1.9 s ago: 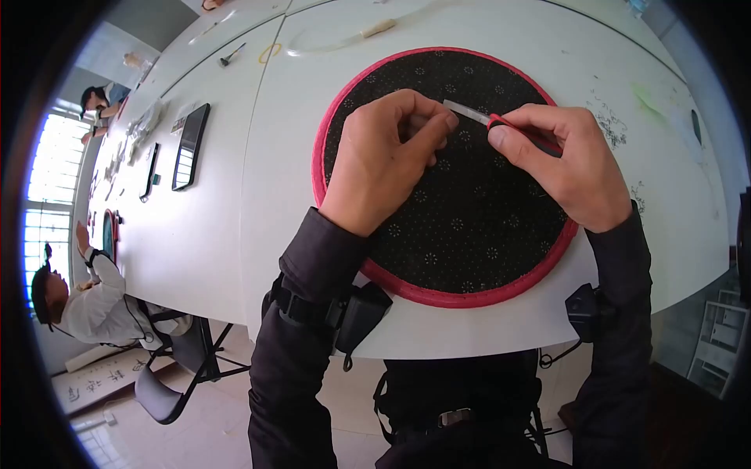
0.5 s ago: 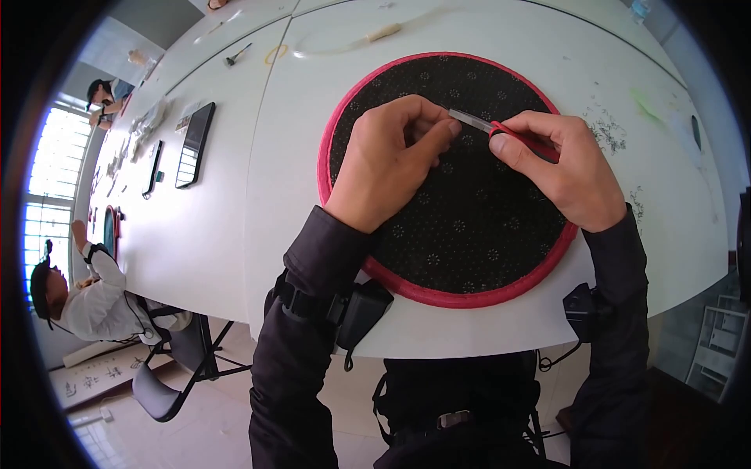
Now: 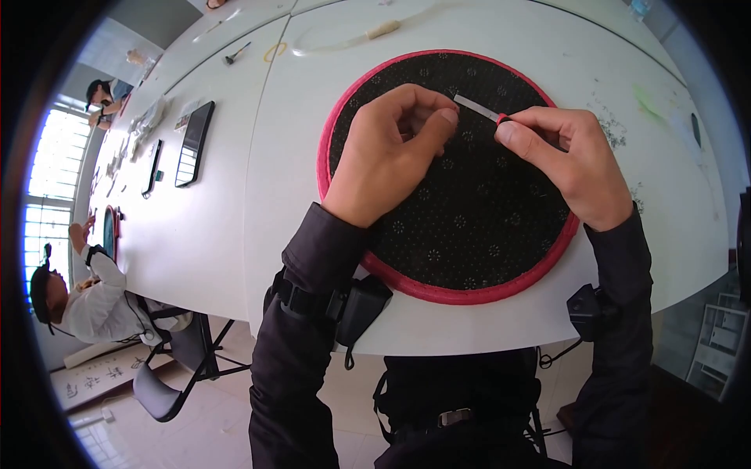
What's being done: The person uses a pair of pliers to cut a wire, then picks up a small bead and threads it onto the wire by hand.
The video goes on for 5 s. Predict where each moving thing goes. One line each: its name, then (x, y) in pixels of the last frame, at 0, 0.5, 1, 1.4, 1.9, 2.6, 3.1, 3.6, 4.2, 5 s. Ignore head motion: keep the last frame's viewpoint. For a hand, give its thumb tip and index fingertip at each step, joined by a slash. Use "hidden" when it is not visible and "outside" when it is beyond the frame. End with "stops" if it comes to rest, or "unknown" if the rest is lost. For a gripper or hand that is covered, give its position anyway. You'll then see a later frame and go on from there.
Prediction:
left hand: (451, 118)/(446, 115) (456, 119)/(437, 104) (445, 109)/(437, 101) (444, 108)/(434, 102) (444, 113)/(435, 108) (446, 113)/(430, 93) (449, 112)/(436, 101) (445, 110)/(434, 102) (445, 105)/(431, 92) (445, 113)/(435, 105)
right hand: (503, 131)/(503, 137) (495, 128)/(492, 141) (498, 131)/(494, 146) (500, 128)/(495, 145) (499, 128)/(491, 145) (503, 123)/(495, 151) (501, 126)/(494, 155) stops

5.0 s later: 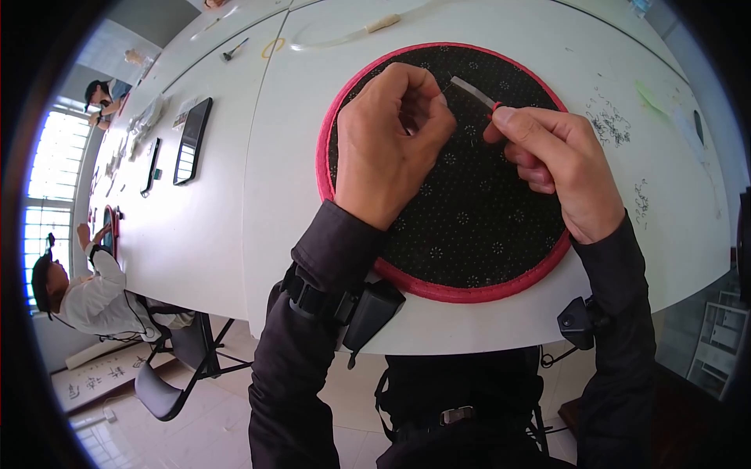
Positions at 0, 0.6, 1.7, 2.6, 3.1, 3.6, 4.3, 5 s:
red-handled pliers: (496, 107) (502, 104) (534, 80) (499, 195) stops
thin wire strand: hidden (451, 82) (466, 58) (480, 82) (697, 178) (617, 267) hidden hidden
left hand: (440, 105)/(430, 97) (445, 96)/(439, 93) (430, 73)/(442, 90) (443, 89)/(453, 98) (466, 132)/(475, 120) (450, 193)/(456, 185) (454, 190)/(460, 184) (463, 191)/(469, 184)
right hand: (503, 114)/(494, 149) (510, 105)/(500, 145) (536, 88)/(532, 103) (516, 87)/(521, 100) (713, 188)/(703, 180) (623, 273)/(622, 274) (639, 258)/(636, 253) (661, 269)/(657, 254)

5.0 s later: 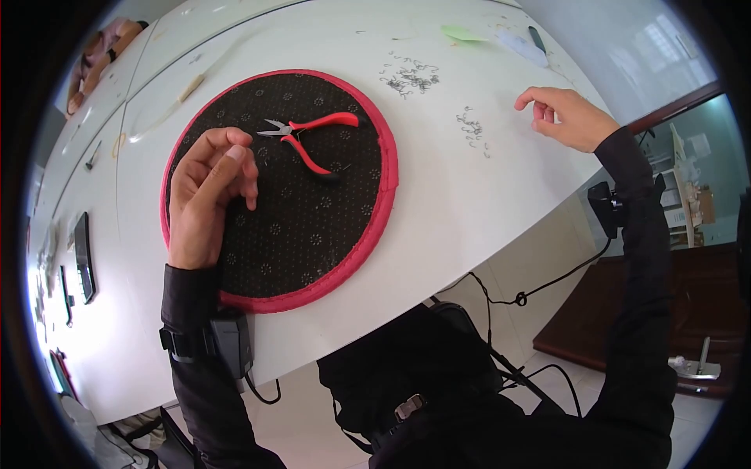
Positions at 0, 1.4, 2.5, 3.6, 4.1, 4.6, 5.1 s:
thin wire strand: hidden hidden hidden hidden (209, 44) (207, 35) outside
bundle of clear strands with tan wrap: (192, 87) (192, 87) (192, 87) (192, 87) (194, 70) (182, 70) (176, 79)
left hand: (235, 147)/(247, 140) (174, 159)/(195, 149) (98, 186)/(112, 236) (132, 95)/(139, 101) (186, 69)/(181, 73) (176, 70)/(172, 73) (175, 77)/(172, 80)
right hand: (540, 121)/(528, 110) (224, 167)/(229, 158) (198, 50)/(200, 47) (205, 44)/(211, 42) (220, 45)/(226, 42) (216, 36)/(224, 35) outside

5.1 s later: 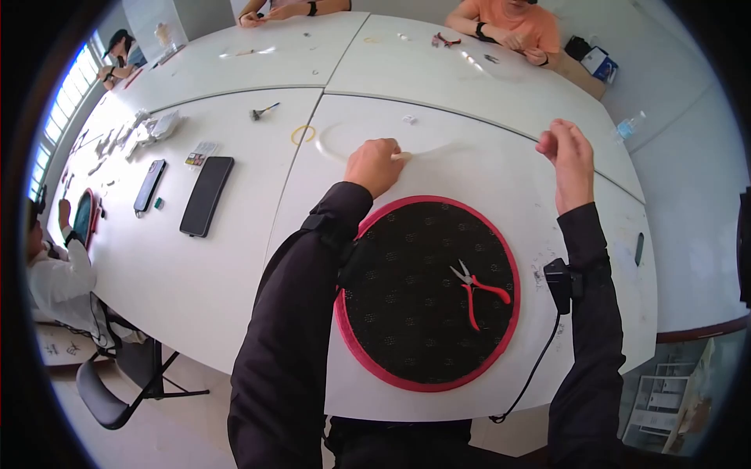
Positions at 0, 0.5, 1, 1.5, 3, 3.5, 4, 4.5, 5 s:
thin wire strand: (528, 140) (499, 218) (471, 235) (463, 244) (484, 224) (507, 210) (519, 204) (512, 203) (506, 206)
left hand: (403, 159)/(395, 153) (490, 201)/(497, 208) (432, 210)/(448, 218) (479, 261)/(472, 274) (488, 188)/(488, 182) (454, 184)/(462, 170) (489, 242)/(474, 261) (504, 213)/(497, 228) (493, 199)/(505, 210)
right hand: (555, 121)/(546, 123) (499, 230)/(500, 231) (491, 260)/(491, 262) (480, 247)/(475, 236) (488, 230)/(489, 228) (516, 209)/(508, 214) (529, 203)/(520, 210) (524, 202)/(520, 205) (517, 213)/(514, 203)

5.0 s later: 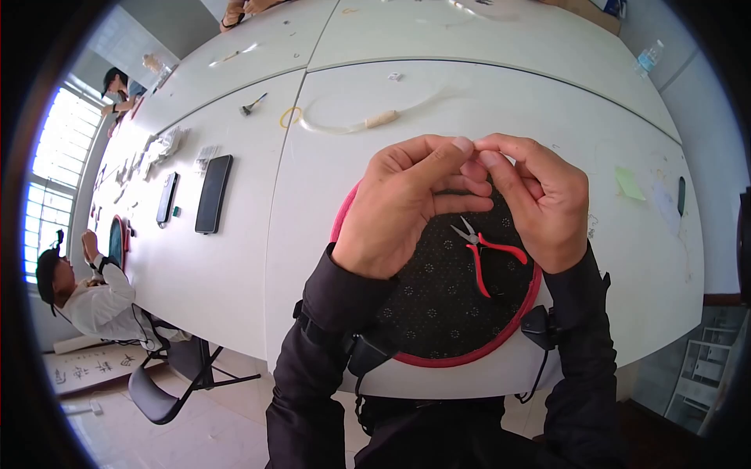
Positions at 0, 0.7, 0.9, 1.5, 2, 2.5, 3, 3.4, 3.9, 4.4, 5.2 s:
thin wire strand: (476, 149) (481, 143) (485, 145) (474, 147) (485, 155) (480, 150) (480, 150) (483, 150) (483, 171) (503, 159) (493, 155)
left hand: (455, 142)/(478, 154) (466, 142)/(476, 143) (466, 142)/(479, 143) (455, 140)/(476, 142) (471, 145)/(483, 147) (469, 143)/(479, 149) (470, 142)/(477, 147) (472, 145)/(479, 152) (480, 143)/(475, 155) (499, 159)/(500, 166) (488, 153)/(483, 159)
right hand: (492, 155)/(485, 143) (503, 141)/(483, 150) (500, 147)/(481, 160) (494, 152)/(477, 160) (490, 164)/(477, 169) (501, 146)/(482, 162) (491, 154)/(471, 174) (486, 157)/(470, 181) (510, 143)/(499, 139) (516, 140)/(505, 147) (506, 143)/(497, 149)

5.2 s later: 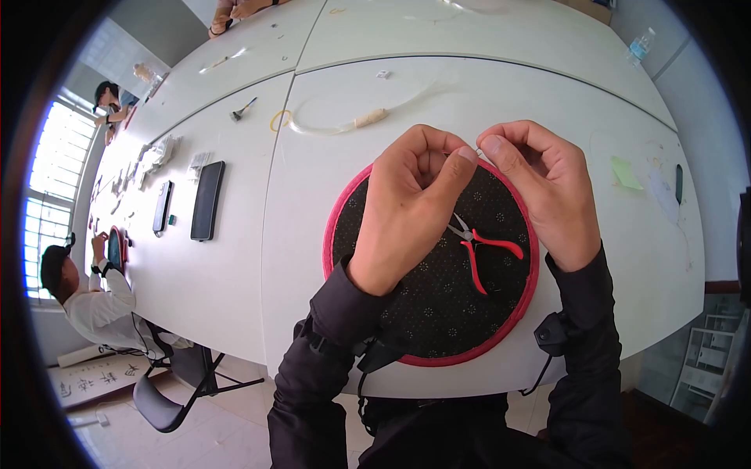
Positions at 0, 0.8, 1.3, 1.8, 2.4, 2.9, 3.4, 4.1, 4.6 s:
left hand: (473, 151)/(469, 157) (468, 155)/(467, 161) (467, 155)/(465, 165) (468, 153)/(463, 161) (470, 157)/(467, 167) (466, 156)/(464, 164) (469, 159)/(467, 171) (467, 151)/(467, 159) (415, 155)/(434, 161)
right hand: (492, 139)/(484, 146) (493, 137)/(488, 140) (487, 146)/(482, 154) (490, 141)/(484, 149) (489, 150)/(485, 153) (498, 143)/(490, 139) (487, 153)/(484, 151) (496, 146)/(491, 147) (435, 228)/(430, 211)

